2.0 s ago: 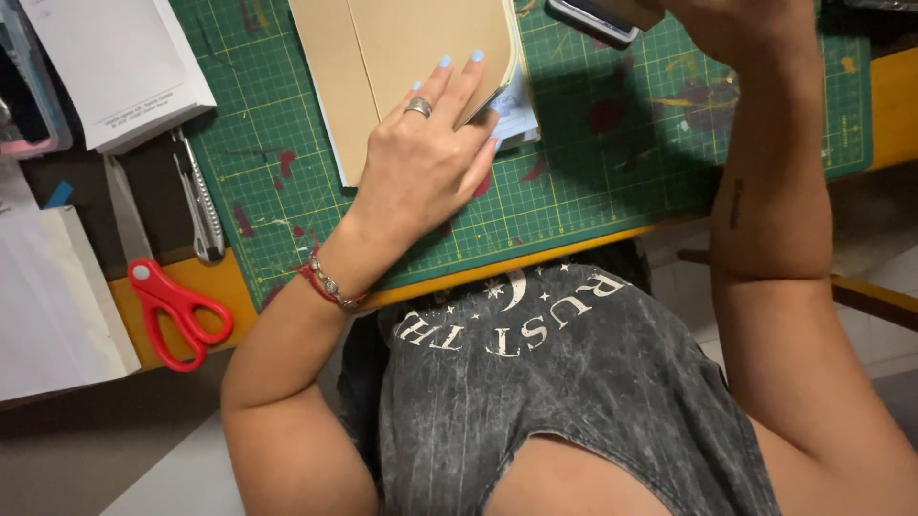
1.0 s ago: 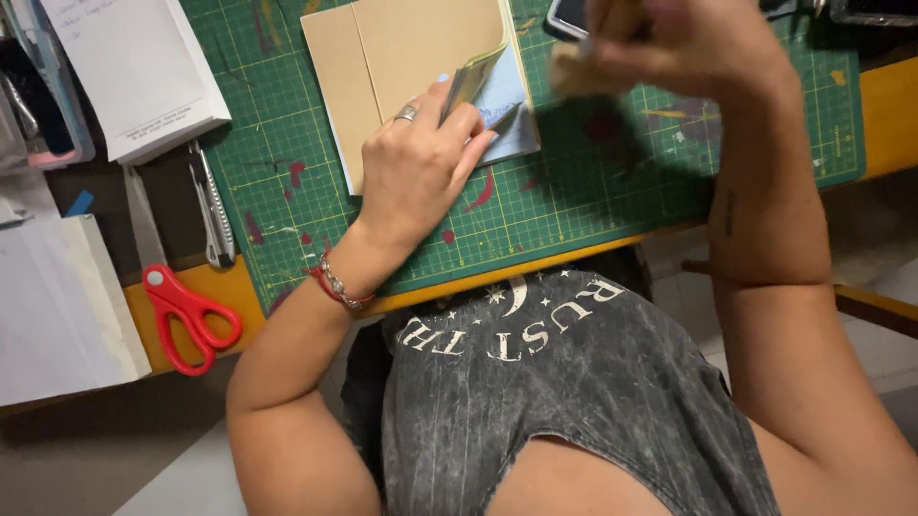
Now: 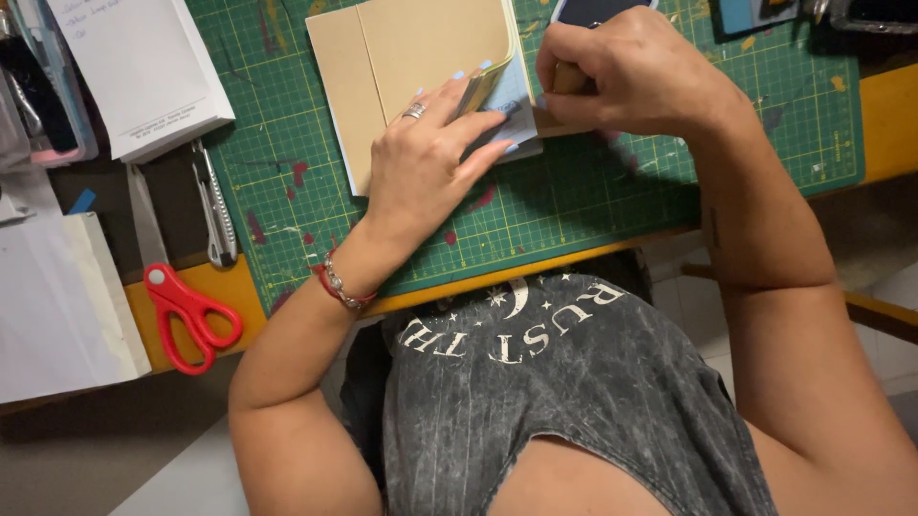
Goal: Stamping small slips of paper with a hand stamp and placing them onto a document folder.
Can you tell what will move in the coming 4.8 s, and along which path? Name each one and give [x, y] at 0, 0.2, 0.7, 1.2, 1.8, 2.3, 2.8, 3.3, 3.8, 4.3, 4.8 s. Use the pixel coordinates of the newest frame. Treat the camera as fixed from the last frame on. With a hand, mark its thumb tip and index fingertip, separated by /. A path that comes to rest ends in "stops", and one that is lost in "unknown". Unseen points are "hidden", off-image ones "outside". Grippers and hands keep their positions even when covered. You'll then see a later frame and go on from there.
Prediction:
left hand: [505, 143]/[500, 115] [504, 140]/[500, 116] [499, 138]/[502, 121] [527, 144]/[514, 116] [520, 134]/[516, 119] [521, 137]/[515, 118] [520, 137]/[515, 118] [515, 132]/[518, 118] [513, 132]/[513, 106] stops
right hand: [557, 100]/[560, 83] [555, 101]/[560, 83] [555, 99]/[561, 83] [545, 105]/[557, 87] [537, 107]/[558, 86] [543, 106]/[557, 85] stops

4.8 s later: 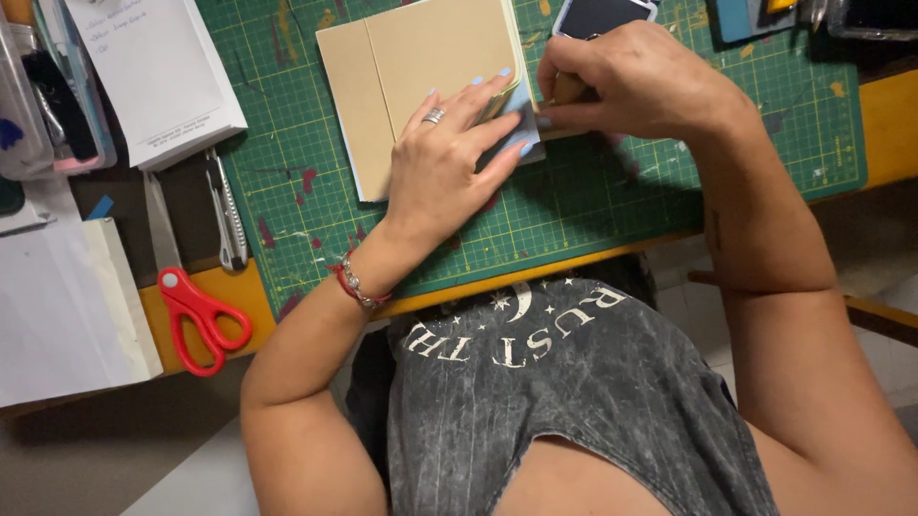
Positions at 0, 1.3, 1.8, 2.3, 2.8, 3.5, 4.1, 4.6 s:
left hand: [520, 145]/[520, 118] [508, 134]/[513, 128] [504, 133]/[508, 127] [498, 128]/[503, 124] [504, 135]/[509, 123] [511, 135]/[514, 124] [504, 134]/[515, 124] [498, 125]/[504, 112]
right hand: [548, 116]/[560, 87] [550, 117]/[557, 85] [555, 109]/[578, 85] [533, 102]/[565, 84] [538, 110]/[567, 86] [537, 107]/[568, 83] [535, 111]/[567, 83] [533, 114]/[565, 82]

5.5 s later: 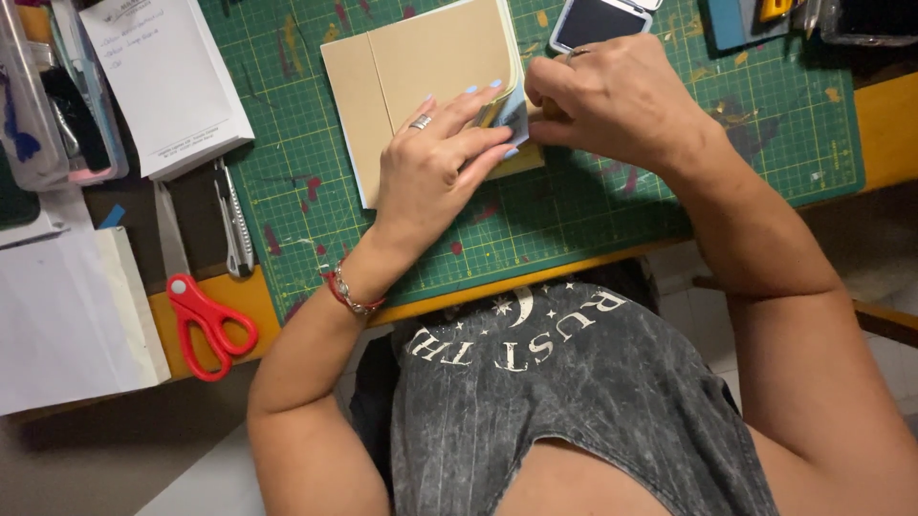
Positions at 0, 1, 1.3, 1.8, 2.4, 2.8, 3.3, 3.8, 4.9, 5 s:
wooden hand stamp: hidden hidden hidden [556, 106] [600, 12] [613, 25] [613, 25] [613, 25] [600, 20] [601, 12]
left hand: [508, 148]/[510, 136] [504, 142]/[510, 134] [502, 141]/[508, 131] [489, 134]/[493, 128] [468, 123]/[472, 123] [465, 120]/[476, 112] [473, 121]/[484, 108] [474, 120]/[482, 99] [479, 154]/[499, 106] [457, 145]/[491, 77]
right hand: [539, 112]/[558, 97] [532, 112]/[557, 97] [521, 124]/[559, 97] [527, 128]/[558, 87] [579, 19]/[633, 32] [480, 128]/[499, 110] [487, 126]/[496, 105] [489, 114]/[493, 108] outside/[652, 29] outside/[654, 29]

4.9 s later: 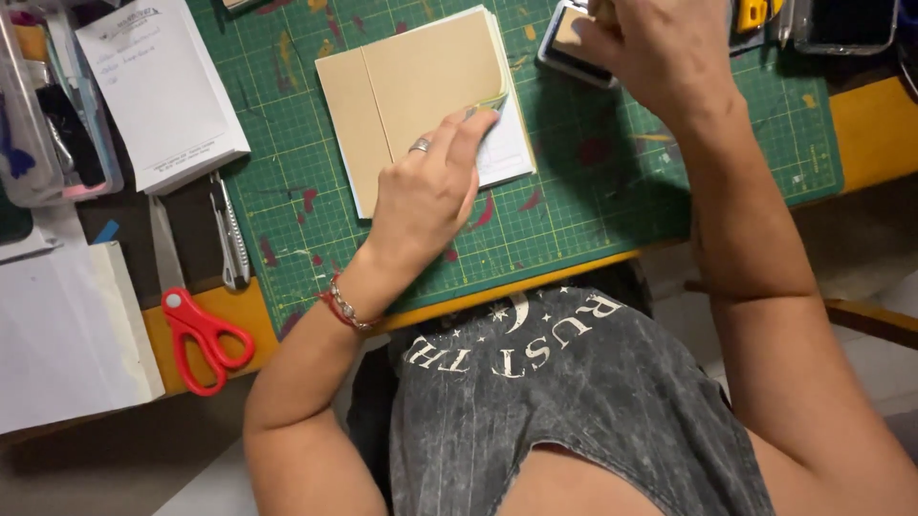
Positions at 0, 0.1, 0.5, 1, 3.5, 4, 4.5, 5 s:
wooden hand stamp: [582, 32] [583, 24] [570, 31] [549, 41] hidden hidden hidden [560, 185]
left hand: [468, 161]/[487, 114] [447, 153]/[479, 86] [447, 148]/[473, 97] [434, 139]/[462, 87] [493, 172]/[490, 158] [484, 163]/[480, 161] [479, 159]/[458, 159] [476, 148]/[459, 148]

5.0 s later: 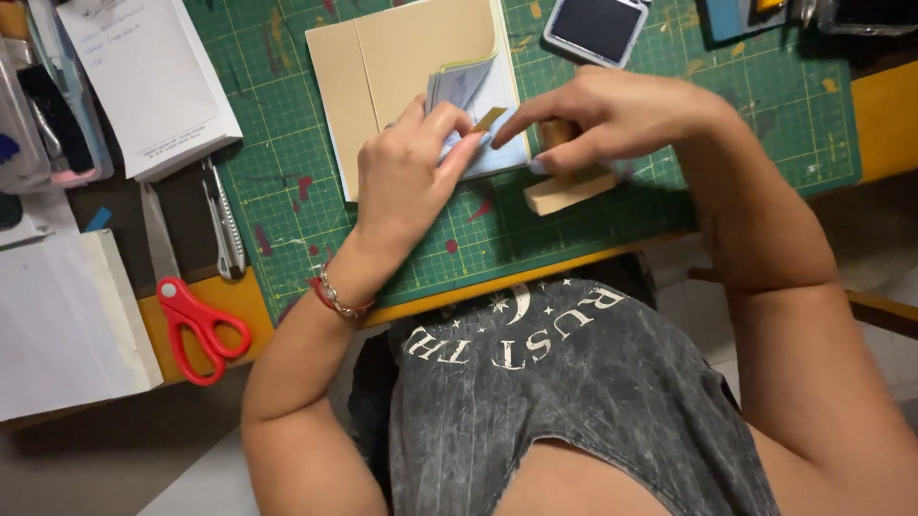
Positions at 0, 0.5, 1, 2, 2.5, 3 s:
wooden hand stamp: [568, 175] [565, 162] [568, 165] hidden hidden [555, 41]
left hand: [480, 136]/[463, 136] [487, 121]/[491, 114] [493, 131]/[500, 120] [458, 141]/[520, 100] [451, 135]/[480, 67] [452, 131]/[464, 60]
right hand: [545, 167]/[502, 150] [544, 155]/[544, 126] [548, 155]/[552, 133] unknown

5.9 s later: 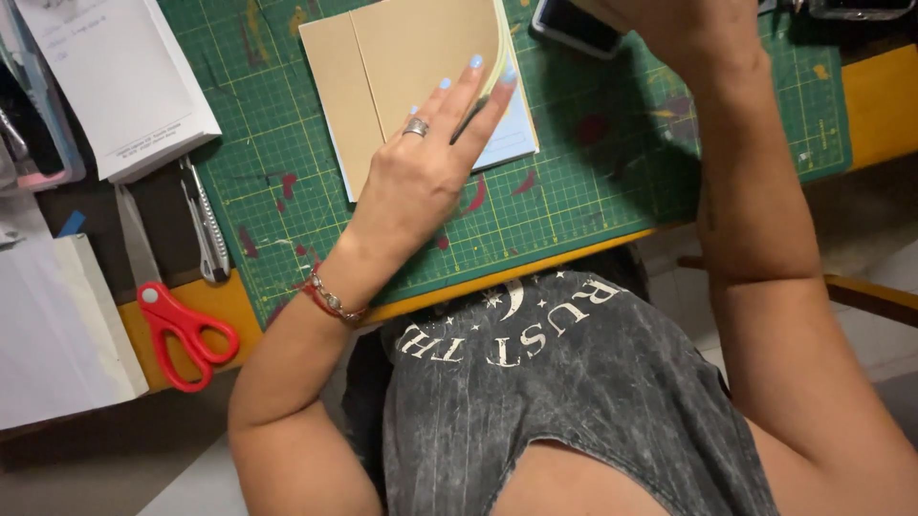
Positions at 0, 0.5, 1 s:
left hand: [438, 126]/[505, 87] [436, 139]/[463, 68] [430, 126]/[443, 55]

